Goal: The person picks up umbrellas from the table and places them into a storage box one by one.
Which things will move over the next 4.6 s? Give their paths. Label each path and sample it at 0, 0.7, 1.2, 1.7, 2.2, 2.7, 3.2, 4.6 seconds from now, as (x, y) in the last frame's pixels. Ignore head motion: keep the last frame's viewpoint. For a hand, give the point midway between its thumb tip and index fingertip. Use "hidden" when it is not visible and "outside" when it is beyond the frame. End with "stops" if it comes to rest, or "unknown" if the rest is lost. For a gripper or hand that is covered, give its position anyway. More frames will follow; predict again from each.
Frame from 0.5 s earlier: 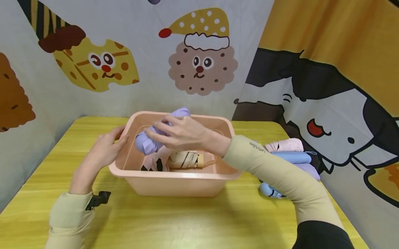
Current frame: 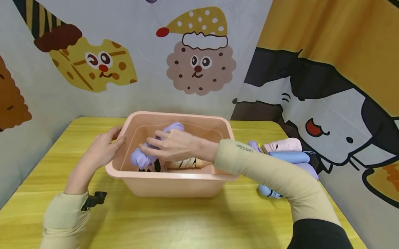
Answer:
plain lavender folded umbrella: (156, 146) (157, 147) (157, 148) (160, 150) (207, 172) stops
purple folded umbrella with black stripes: (254, 146) (254, 146) (254, 146) (254, 146) (254, 146) (254, 146) (254, 146) (254, 157)
right hand: (149, 152) (150, 151) (151, 153) (155, 156) (168, 130) (217, 111) (247, 130) (248, 144)

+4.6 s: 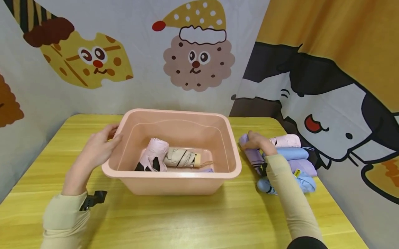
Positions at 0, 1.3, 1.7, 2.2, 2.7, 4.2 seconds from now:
purple folded umbrella with black stripes: (254, 155) (244, 125) (243, 118) (243, 111) (239, 108) (196, 115)
right hand: (247, 141) (242, 115) (242, 111) (237, 107) (229, 104) (177, 116)

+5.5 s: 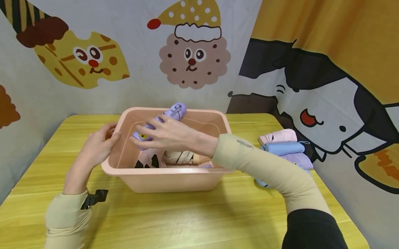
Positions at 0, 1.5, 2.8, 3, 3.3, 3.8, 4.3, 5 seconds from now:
purple folded umbrella with black stripes: (160, 123) (150, 151) (167, 161) stops
right hand: (141, 145) (144, 156) (225, 104) (242, 111) (260, 121) (270, 136) (268, 136) (265, 135)

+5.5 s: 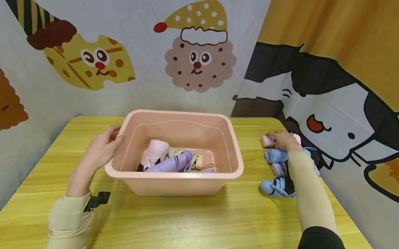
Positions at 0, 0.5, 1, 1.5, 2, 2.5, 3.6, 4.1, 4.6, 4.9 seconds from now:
pale pink folded umbrella: (281, 140) (276, 136) (275, 131) (274, 122) (270, 115) (268, 110) (247, 101) (240, 101) (227, 97) (213, 97)
right hand: (270, 140) (268, 137) (267, 133) (266, 125) (262, 119) (257, 114) (235, 106) (228, 106) (215, 103) (202, 104)

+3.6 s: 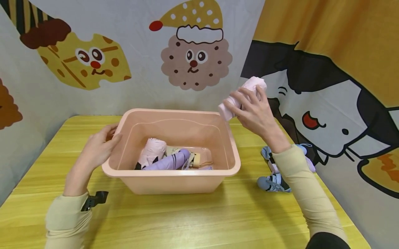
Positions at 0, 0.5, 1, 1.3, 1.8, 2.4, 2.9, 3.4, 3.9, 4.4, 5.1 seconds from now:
pale pink folded umbrella: (243, 98) (236, 98) (222, 94) (208, 95) (186, 105) (171, 121) (160, 130) (150, 145) (155, 149) (159, 151) (164, 149)
right hand: (232, 104) (225, 104) (211, 101) (199, 103) (178, 117) (165, 135) (155, 147) (144, 158) (149, 159) (155, 156) (200, 123)

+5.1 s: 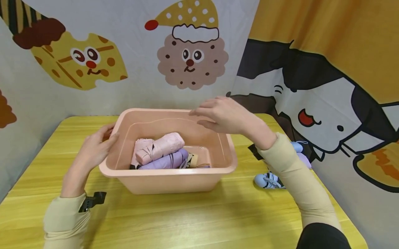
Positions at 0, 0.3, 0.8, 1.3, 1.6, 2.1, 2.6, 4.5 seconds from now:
plain light blue folded umbrella: (296, 147) (296, 147) (296, 147) (276, 148) (276, 148) (275, 146) (272, 144) (264, 122)
right hand: (196, 121) (231, 122) (267, 137) (278, 147) (276, 149) (272, 147) (270, 146) (268, 128)

